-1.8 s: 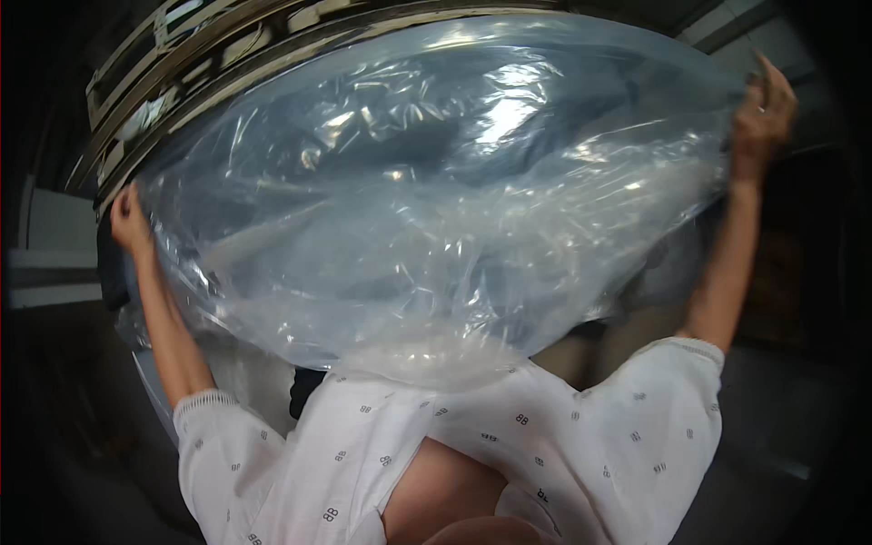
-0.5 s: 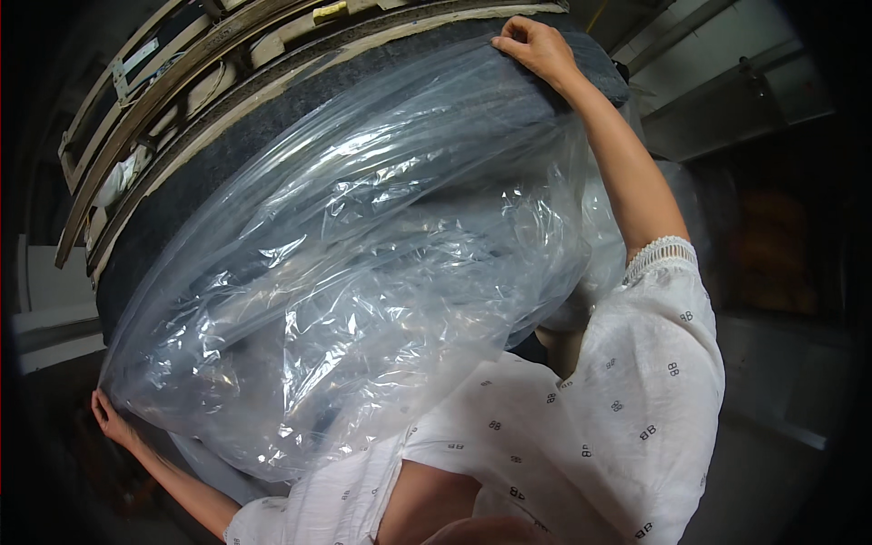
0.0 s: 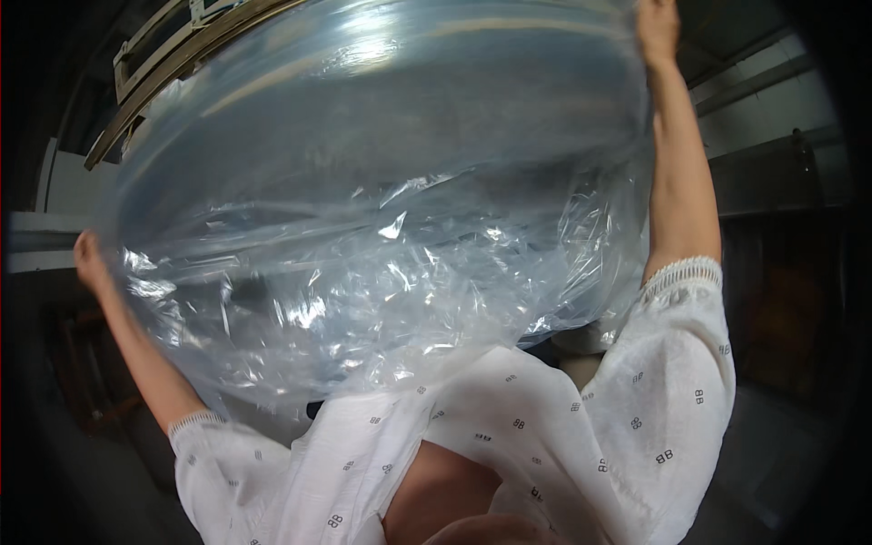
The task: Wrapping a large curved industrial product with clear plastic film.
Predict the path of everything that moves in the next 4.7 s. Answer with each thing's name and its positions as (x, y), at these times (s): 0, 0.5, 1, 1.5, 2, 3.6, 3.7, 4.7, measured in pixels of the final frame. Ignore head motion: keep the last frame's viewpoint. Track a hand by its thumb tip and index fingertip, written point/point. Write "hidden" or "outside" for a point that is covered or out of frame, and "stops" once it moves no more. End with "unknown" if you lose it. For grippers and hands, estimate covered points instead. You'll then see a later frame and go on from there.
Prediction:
large clear plastic film: (381, 211) (390, 185) (394, 179) (396, 170) (474, 218) (380, 241) (375, 242) (413, 264)
left hand: (87, 245)/(88, 240) (128, 173)/(129, 172) (107, 202)/(112, 204) (74, 226)/(76, 224) (558, 94)/(544, 70) (156, 164)/(155, 167) (159, 157)/(159, 160) (149, 161)/(149, 158)
right hand: outside (590, 16)/(594, 19) (601, 13)/(614, 21) (593, 40)/(593, 44) (613, 106)/(622, 108) (609, 22)/(617, 17) (586, 7)/outside (795, 344)/(789, 335)

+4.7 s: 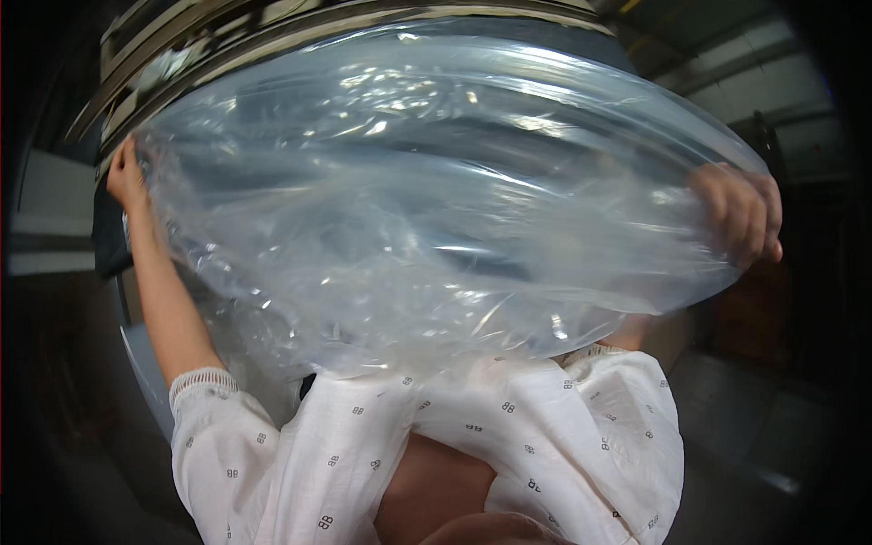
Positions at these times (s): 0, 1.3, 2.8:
large clear plastic film: (429, 204) (422, 165) (399, 179)
left hand: (129, 138)/(128, 136) (89, 242)/(88, 240) (72, 344)/(72, 338)
right hand: (779, 258)/(773, 247) (640, 134)/(645, 136) (579, 37)/(580, 33)

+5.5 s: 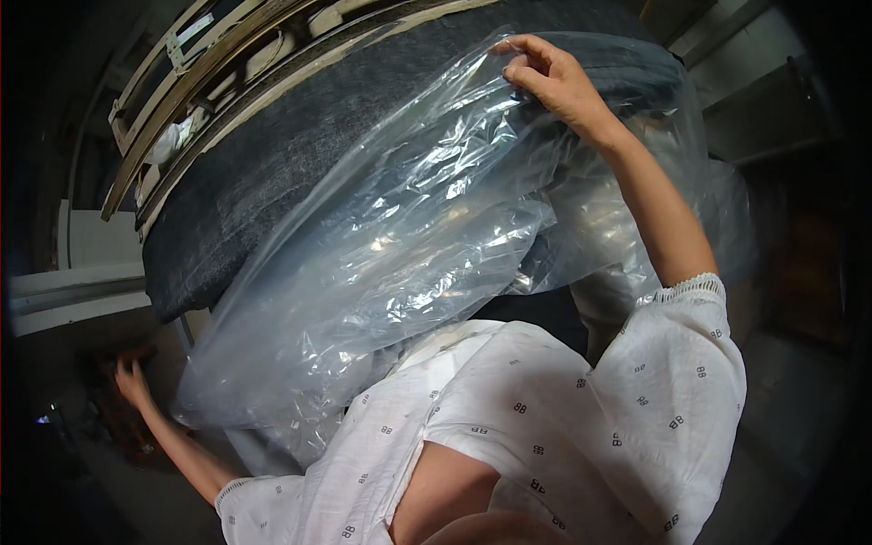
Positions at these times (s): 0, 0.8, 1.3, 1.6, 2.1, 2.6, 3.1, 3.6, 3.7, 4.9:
large clear plastic film: (402, 238) (513, 169) (486, 215) (489, 224) (476, 168) (382, 225) (361, 266) (411, 225) (404, 216) (416, 211)
left hand: (132, 362)/(119, 357) (530, 59)/(533, 55) (290, 86)/(282, 77) (134, 240)/(130, 240) (143, 304)/(138, 306) (146, 239)/(144, 240) (132, 241)/(132, 241) (139, 234)/(137, 235) (138, 239)/(135, 244) (144, 277)/(141, 278)
right hand: (508, 72)/(498, 57) (601, 64)/(595, 50) (631, 235)/(638, 228) (750, 181)/(749, 174) (627, 31)/(629, 14) (631, 1)/outside (402, 312)/(396, 293) (420, 211)/(415, 182) (408, 209)/(412, 176) (620, 74)/(641, 41)

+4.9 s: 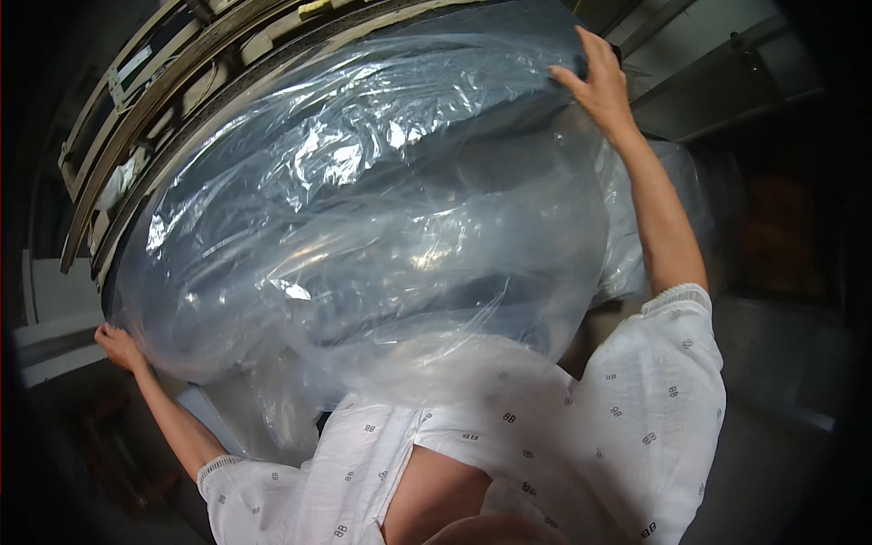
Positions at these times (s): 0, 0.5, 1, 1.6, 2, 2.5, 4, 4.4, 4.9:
large clear plastic film: (361, 232) (375, 217) (356, 212) (346, 242) (347, 250) (311, 227) (356, 249) (407, 219) (480, 196)
left hand: (106, 323)/(103, 325) (106, 326)/(103, 327) (106, 327)/(103, 327) (96, 376)/(95, 374) (108, 399)/(106, 391) (105, 253)/(107, 252) (70, 338)/(71, 341) (211, 147)/(208, 136) (202, 150)/(203, 153)
right hand: (561, 71)/(582, 35) (545, 46)/(541, 45) (521, 15)/(523, 8) (445, 34)/(459, 33) (453, 4)/(456, 3) outside (617, 164)/(610, 159) (564, 159)/(564, 145) (658, 93)/(652, 91)

